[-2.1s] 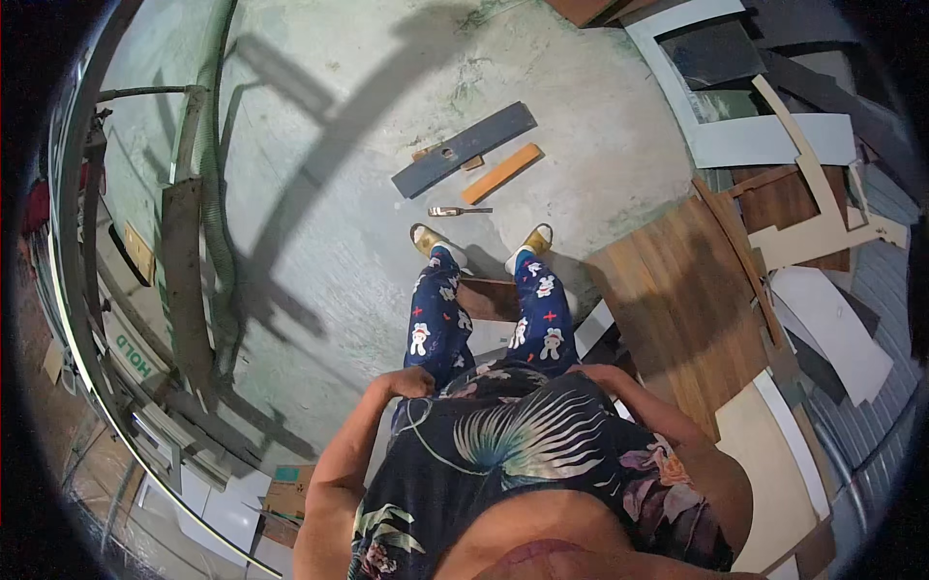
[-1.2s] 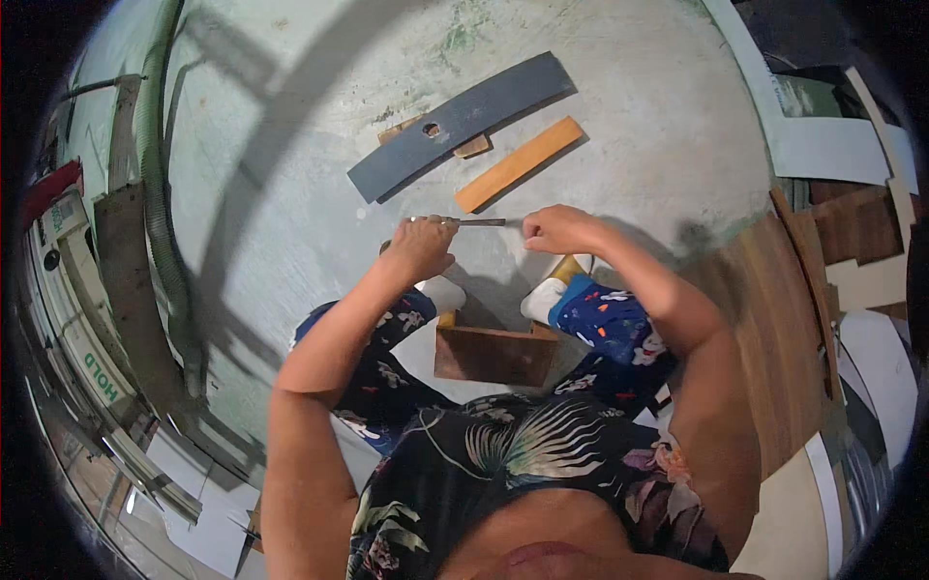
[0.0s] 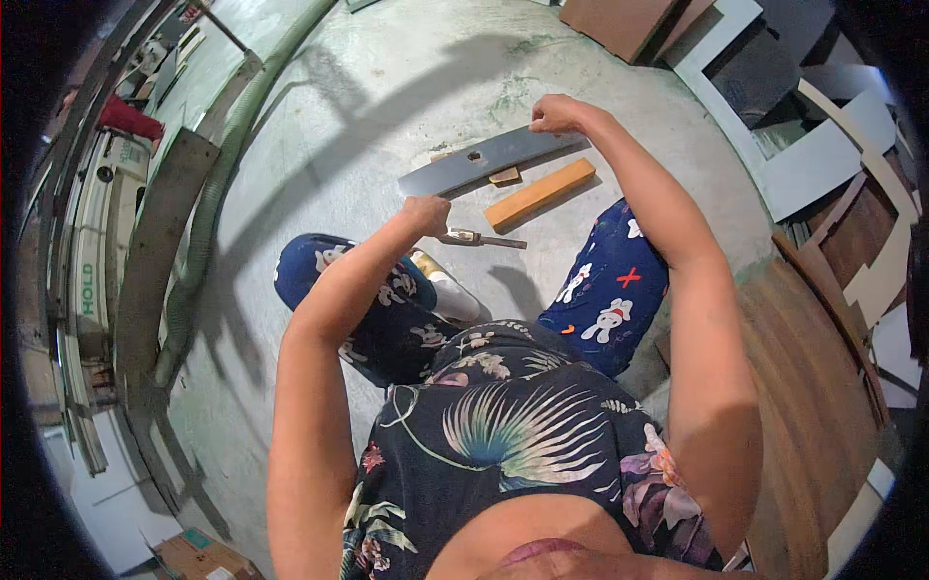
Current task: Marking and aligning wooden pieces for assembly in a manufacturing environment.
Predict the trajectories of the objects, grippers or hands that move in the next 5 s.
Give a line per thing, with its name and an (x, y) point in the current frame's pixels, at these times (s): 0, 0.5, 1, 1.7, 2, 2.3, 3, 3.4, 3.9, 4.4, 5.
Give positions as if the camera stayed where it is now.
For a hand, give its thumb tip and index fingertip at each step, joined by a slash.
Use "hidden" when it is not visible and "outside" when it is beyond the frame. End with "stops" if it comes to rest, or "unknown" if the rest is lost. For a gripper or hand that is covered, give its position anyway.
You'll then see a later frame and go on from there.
dark gray board with a hole: (492, 154) (486, 154) (488, 151) (469, 145) (469, 145) (469, 145) (469, 145) (469, 145) (469, 145) (469, 145) (481, 156)
wooden-handled chisel: (478, 238) (478, 238) (478, 238) (439, 240) (442, 239) (438, 241) (442, 242) (435, 217) (453, 188) (453, 174) (444, 164)
left hand: (438, 228)/(437, 221) (456, 221)/(454, 211) (513, 226)/(511, 222) (466, 234)/(462, 231) (477, 226)/(476, 223) (479, 222)/(478, 221) (479, 224)/(479, 220) (466, 201)/(467, 201) (467, 190)/(446, 188) (454, 186)/(445, 177) (439, 176)/(438, 165)
right hand: (531, 130)/(539, 127) (518, 132)/(526, 132) (528, 152)/(538, 152) (450, 253)/(451, 243) (451, 229)/(447, 219) (449, 229)/(452, 218) (449, 246)/(449, 235) (443, 234)/(445, 219) (451, 208)/(458, 204) (452, 215)/(459, 217) (475, 207)/(488, 203)

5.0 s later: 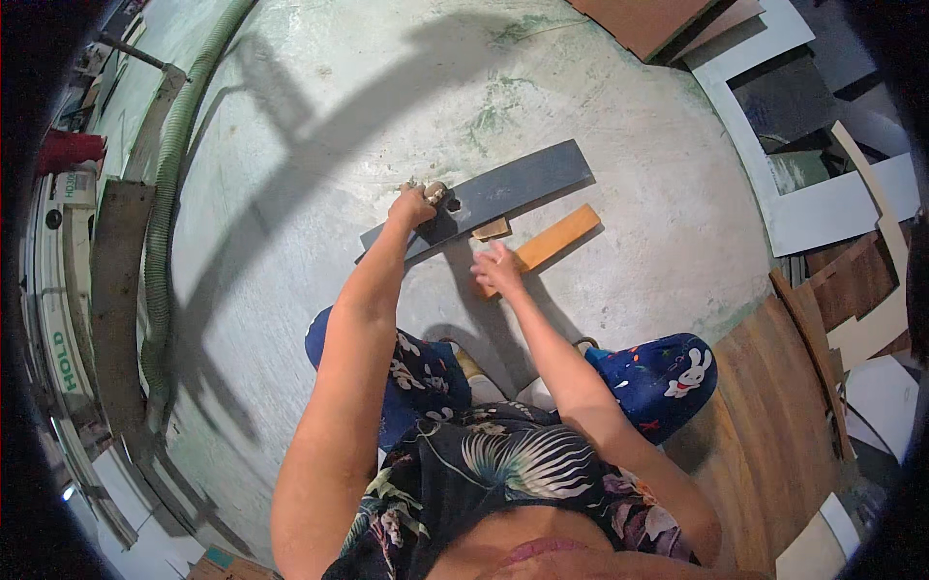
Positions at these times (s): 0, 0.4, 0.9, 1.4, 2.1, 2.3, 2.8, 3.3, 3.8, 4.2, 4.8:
dark gray board with a hole: (480, 199) (487, 201) (504, 225) (505, 223) (507, 231) stops
long orange-brown wooden block: (543, 246) (543, 246) (543, 246) (543, 246) (559, 270) (557, 270) (558, 270) (558, 268) (567, 261) (583, 224) (590, 238)
wooden-handled chisel: (431, 196) (447, 212) (472, 238) (481, 248) (482, 249) (481, 249) (449, 201) (439, 227) (450, 232) (464, 225) (474, 224)
small wooden support piece: (492, 229) (500, 232) (519, 247) (527, 249) stops
left hand: (426, 211)/(424, 192) (442, 226)/(435, 208) (469, 252)/(459, 233) (492, 276)/(464, 221) (474, 277)/(470, 223) (474, 275)/(469, 222) (463, 211)/(450, 205) (459, 221)/(449, 213) (464, 226)/(456, 212) (471, 224)/(464, 206) (479, 227)/(481, 207)
right hand: (473, 256)/(486, 242) (497, 238)/(521, 224) (504, 248)/(531, 235) (503, 276)/(518, 254) (526, 285)/(534, 274) (524, 287)/(532, 275) (541, 268)/(567, 261) (528, 272)/(570, 271) (555, 250)/(564, 252) (578, 212)/(577, 210) (579, 251)/(586, 229)

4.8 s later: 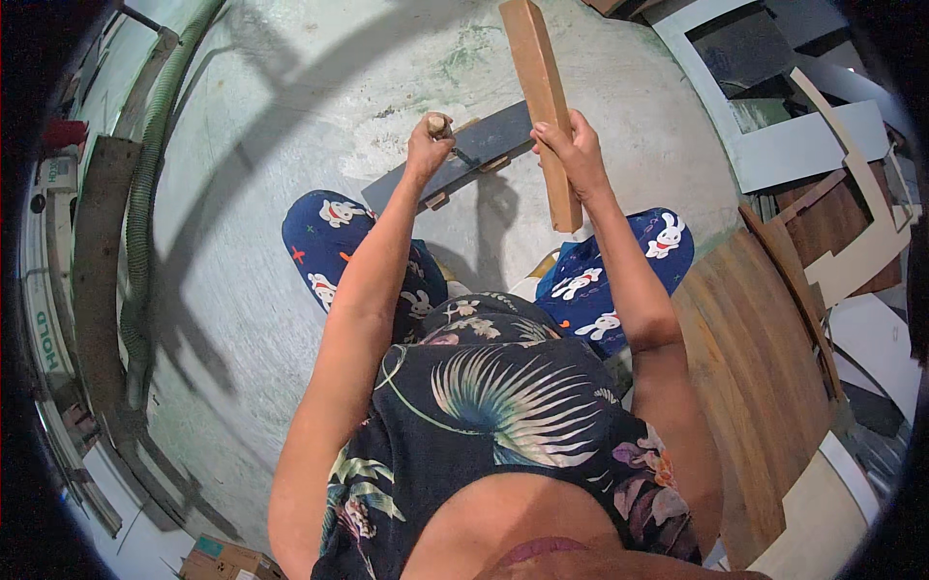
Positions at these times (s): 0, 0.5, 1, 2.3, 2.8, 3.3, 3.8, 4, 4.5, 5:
long orange-brown wooden block: (547, 113) (542, 112) (521, 115) (515, 120) (509, 124) (505, 109) (538, 87) (649, 100) (637, 60) (517, 77)
wooden-handled chisel: (443, 136) (444, 137) (450, 135) (445, 124) (453, 131) (461, 127) (494, 140) (501, 145) (506, 148) (484, 134)
left hand: (447, 140)/(448, 123) (448, 140)/(449, 124) (454, 140)/(456, 125) (450, 132)/(453, 112) (455, 139)/(458, 121) (466, 137)/(468, 116) (502, 147)/(501, 122) (512, 154)/(508, 132) (519, 157)/(514, 134) (494, 146)/(486, 122)
right hand: (538, 124)/(544, 116) (526, 130)/(536, 118) (511, 150)/(529, 116) (509, 148)/(526, 116) (504, 154)/(521, 119) (497, 144)/(513, 107) (514, 110)/(537, 67) (617, 123)/(629, 81) (657, 49)/(598, 30) (524, 59)/(501, 61)

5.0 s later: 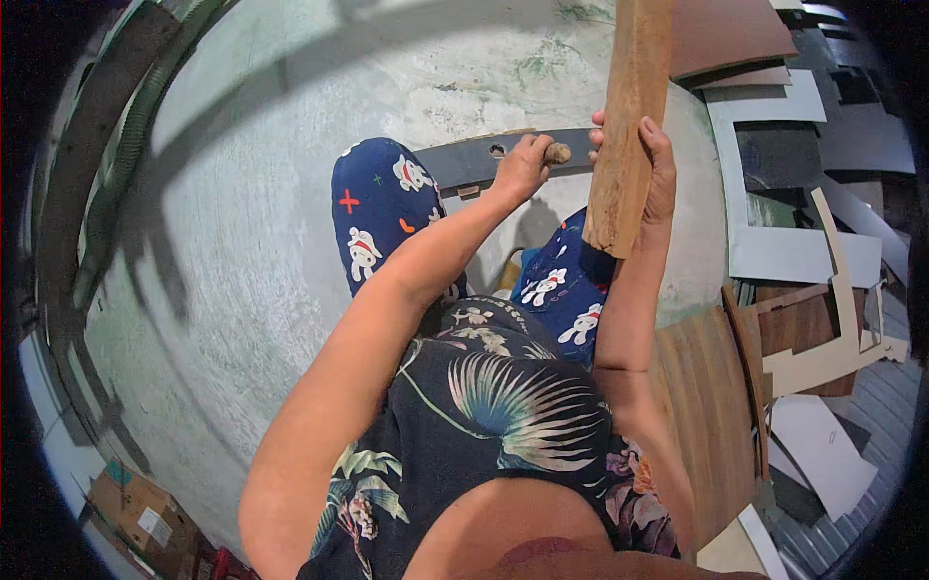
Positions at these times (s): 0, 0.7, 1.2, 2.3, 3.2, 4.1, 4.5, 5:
long orange-brown wooden block: (629, 130) (612, 171) (618, 178) (620, 203) (619, 202) (600, 214) (597, 213) (617, 209)
wooden-handled chisel: (541, 154) (553, 158) (560, 162) (568, 164) stops
left hand: (547, 168)/(548, 143) (557, 171)/(558, 151) (564, 171)/(565, 154) (571, 173)/(573, 157) stops
right hand: (644, 119)/(615, 106) (615, 182)/(604, 168) (616, 194)/(612, 178) (598, 230)/(620, 209) (597, 234)/(619, 211) (589, 234)/(617, 207) (581, 237)/(606, 211) (591, 234)/(620, 211)

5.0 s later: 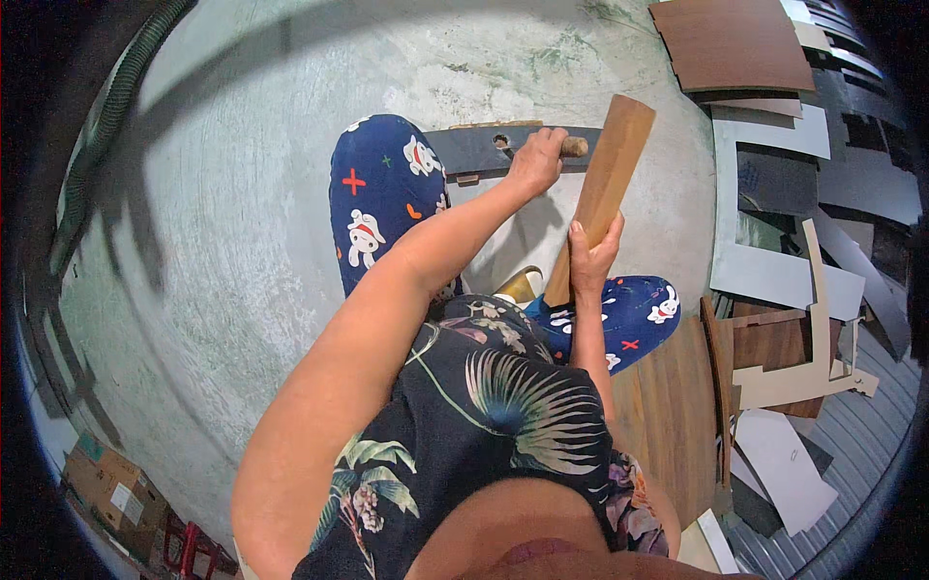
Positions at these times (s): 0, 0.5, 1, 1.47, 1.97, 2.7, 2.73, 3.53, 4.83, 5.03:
left hand: (556, 159)/(562, 138) (559, 166)/(566, 146) (558, 159)/(562, 142) (560, 163)/(564, 154) (562, 167)/(565, 158) (556, 159)/(562, 150) stops

